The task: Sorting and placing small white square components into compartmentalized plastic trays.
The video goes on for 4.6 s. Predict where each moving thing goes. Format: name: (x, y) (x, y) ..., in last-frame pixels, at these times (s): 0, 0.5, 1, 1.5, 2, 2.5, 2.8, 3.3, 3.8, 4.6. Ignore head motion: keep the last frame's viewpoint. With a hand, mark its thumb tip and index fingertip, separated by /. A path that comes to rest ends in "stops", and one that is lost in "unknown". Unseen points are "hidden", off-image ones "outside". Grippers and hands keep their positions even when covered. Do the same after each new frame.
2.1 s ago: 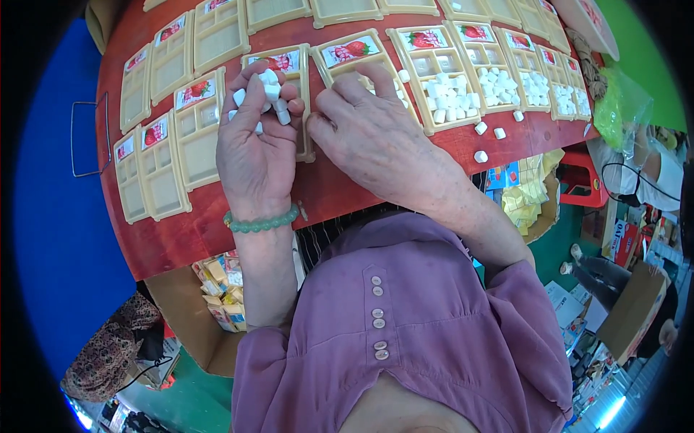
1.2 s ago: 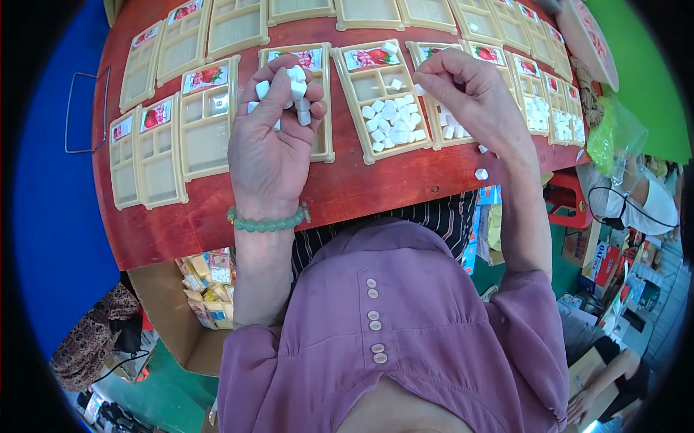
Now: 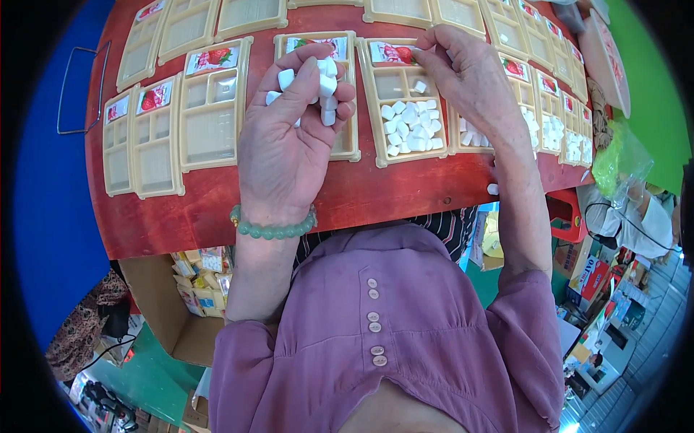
handful of white cubes: (314, 84) (314, 88) (300, 87) (284, 110) (310, 107) (304, 115) stops
small white cube: hidden hidden hidden hidden hidden (315, 179) (315, 179) (325, 164) hidden hidden
left hand: (297, 64)/(319, 47) (296, 65)/(318, 48) (272, 70)/(293, 45) (309, 92)/(314, 77) (329, 104)/(320, 66) (254, 91)/(287, 58) (211, 103)/(262, 51) (290, 145)/(281, 88) (294, 146)/(276, 86) (320, 163)/(295, 92)
right hand: (416, 51)/(421, 44) (464, 59)/(437, 55) (427, 78)/(434, 78) (437, 46)/(370, 57) (437, 54)/(335, 53) (490, 73)/(359, 48) (345, 205)/(346, 164) (338, 187)/(327, 173) (336, 124)/(322, 86) (324, 95)/(317, 61)

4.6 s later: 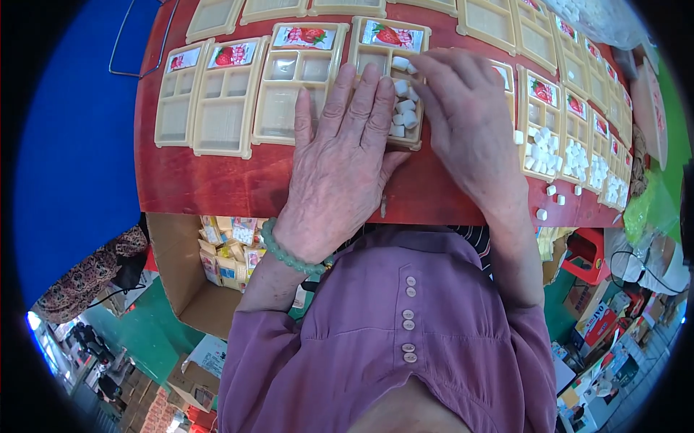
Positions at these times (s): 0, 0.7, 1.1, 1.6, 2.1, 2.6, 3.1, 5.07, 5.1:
small white cube: (400, 63) (408, 57) (435, 52) hidden hidden hidden hidden hidden hidden
small white cube: (412, 68) (412, 68) (412, 68) (403, 62) (406, 66) (344, 78) (289, 94) stops
small white cube: (541, 214) (541, 214) hidden hidden hidden hidden (550, 217) (483, 246) (480, 248)
small white cube: (551, 189) (551, 189) (551, 189) (551, 189) (551, 189) (551, 189) (551, 189) (496, 245) (494, 245)
left hand: (393, 155)/(387, 82) (385, 159)/(373, 80) (386, 169)/(367, 97) (390, 169)/(381, 105) (396, 170)/(394, 102) (346, 161)/(334, 138) (395, 195)/(415, 176) (492, 229)/(490, 228) (490, 229)/(488, 228)
right hand: (413, 92)/(412, 58) (425, 70)/(423, 63) (442, 58)/(443, 49) (412, 64)/(413, 53) (425, 74)/(425, 60) (314, 101)/(314, 90) (546, 209)/(555, 196) (524, 137)/(523, 118) (522, 135)/(521, 116)

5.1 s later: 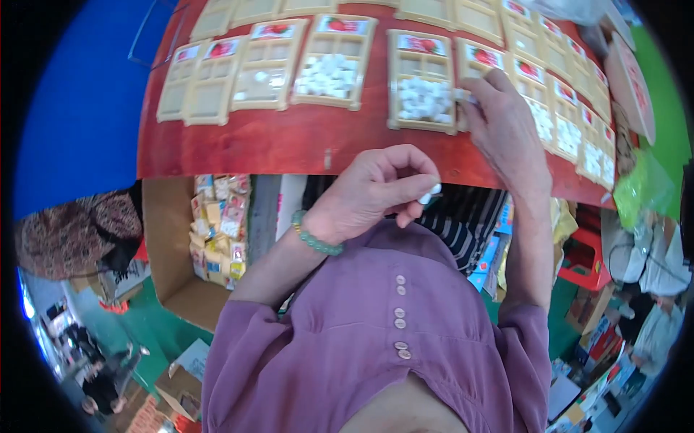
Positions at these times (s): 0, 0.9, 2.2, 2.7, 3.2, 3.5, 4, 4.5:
handful of white cubes: hidden hidden hidden hidden outside (289, 38) (270, 42) (232, 45)
left hand: (431, 177)/(433, 180) (256, 84)/(253, 79) (241, 125)/(226, 104) (264, 115)/(229, 89) (285, 117)/(225, 80) (296, 109)/(233, 71) (294, 110)/(238, 72) (297, 106)/(239, 65)
right hand: (466, 99)/(463, 82) (281, 71)/(283, 64) outside outside outside (269, 2)/(273, 17) (259, 11)/(261, 27) (243, 28)/(235, 33)

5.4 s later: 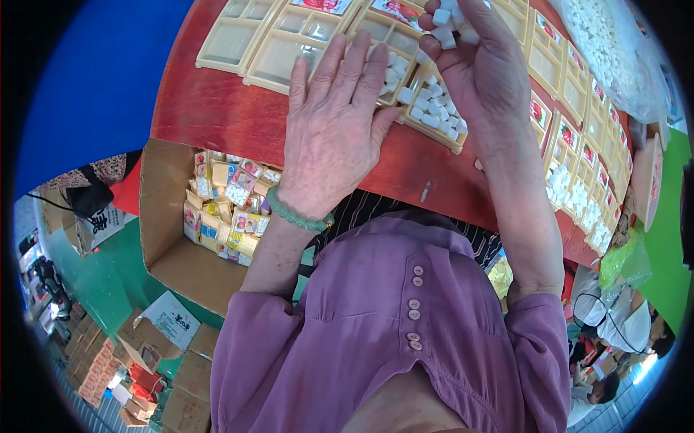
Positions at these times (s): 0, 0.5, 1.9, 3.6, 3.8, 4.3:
handful of white cubes: (451, 24) (476, 52) (335, 38) (295, 52) stops
small white cube: (404, 95) (404, 95) (404, 95) (404, 95) (385, 80) (340, 51)
left hand: (391, 114)/(377, 45) (392, 113)/(382, 54) (296, 80)/(286, 63) (312, 80)/(267, 37) (316, 83)/(267, 37) (314, 82)/(265, 44)
right hand: outside (497, 16)/(469, 21) (317, 56)/(330, 43) (428, 43)/(424, 32) (341, 33)/(342, 21) (350, 52)/(351, 36)

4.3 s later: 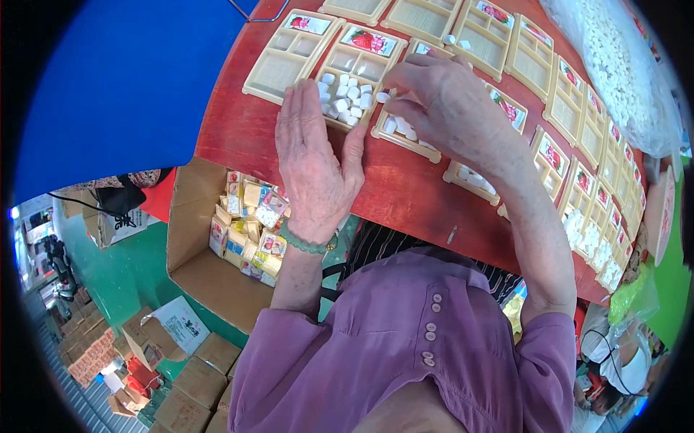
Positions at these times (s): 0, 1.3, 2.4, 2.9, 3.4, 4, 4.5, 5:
left hand: (358, 126)/(315, 84) (359, 124)/(318, 75) (375, 141)/(376, 120) (376, 133)/(331, 73) (371, 146)/(315, 76) (349, 167)/(295, 103) (370, 161)/(288, 91) (371, 151)/(286, 88)
right hand: (393, 101)/(395, 85) (354, 83)/(353, 78) (432, 123)/(432, 109) (462, 107)/(463, 91) (527, 101)/(525, 86) (606, 82)/(607, 81) (606, 73)/(616, 75) (621, 71)/(621, 73)

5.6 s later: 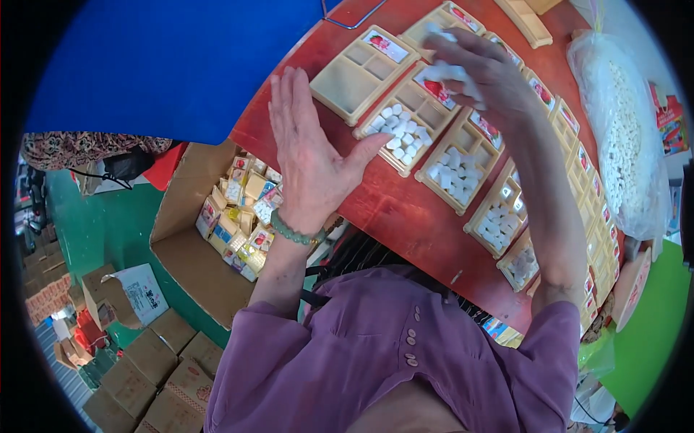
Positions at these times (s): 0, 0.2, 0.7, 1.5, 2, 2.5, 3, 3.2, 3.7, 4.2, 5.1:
handful of white cubes: (451, 65) (371, 53) (352, 77) (365, 83) stops
small white cube: hidden hidden hidden hidden (399, 79) (399, 79) (399, 79) (399, 79) (399, 79) (399, 79) (410, 40)
left hand: (380, 136)/(299, 72) (392, 118)/(307, 53) (364, 114)/(320, 49) (381, 111)/(338, 57) (373, 104)/(337, 56) (387, 111)/(339, 59) (355, 102)/(358, 61) (335, 102)/(378, 79) (345, 95)/(393, 78) (361, 100)/(405, 70) (416, 50)/(417, 31)
right hand: (433, 39)/(424, 44) (349, 50)/(356, 43) (342, 82)/(338, 58) (374, 43)/(373, 73) (410, 95)/(409, 88) (421, 142)/(414, 132) (504, 122)/(500, 114) (588, 133)/(587, 129) (602, 142)/(610, 132) (606, 142)/(609, 138) (567, 43)/(551, 36)

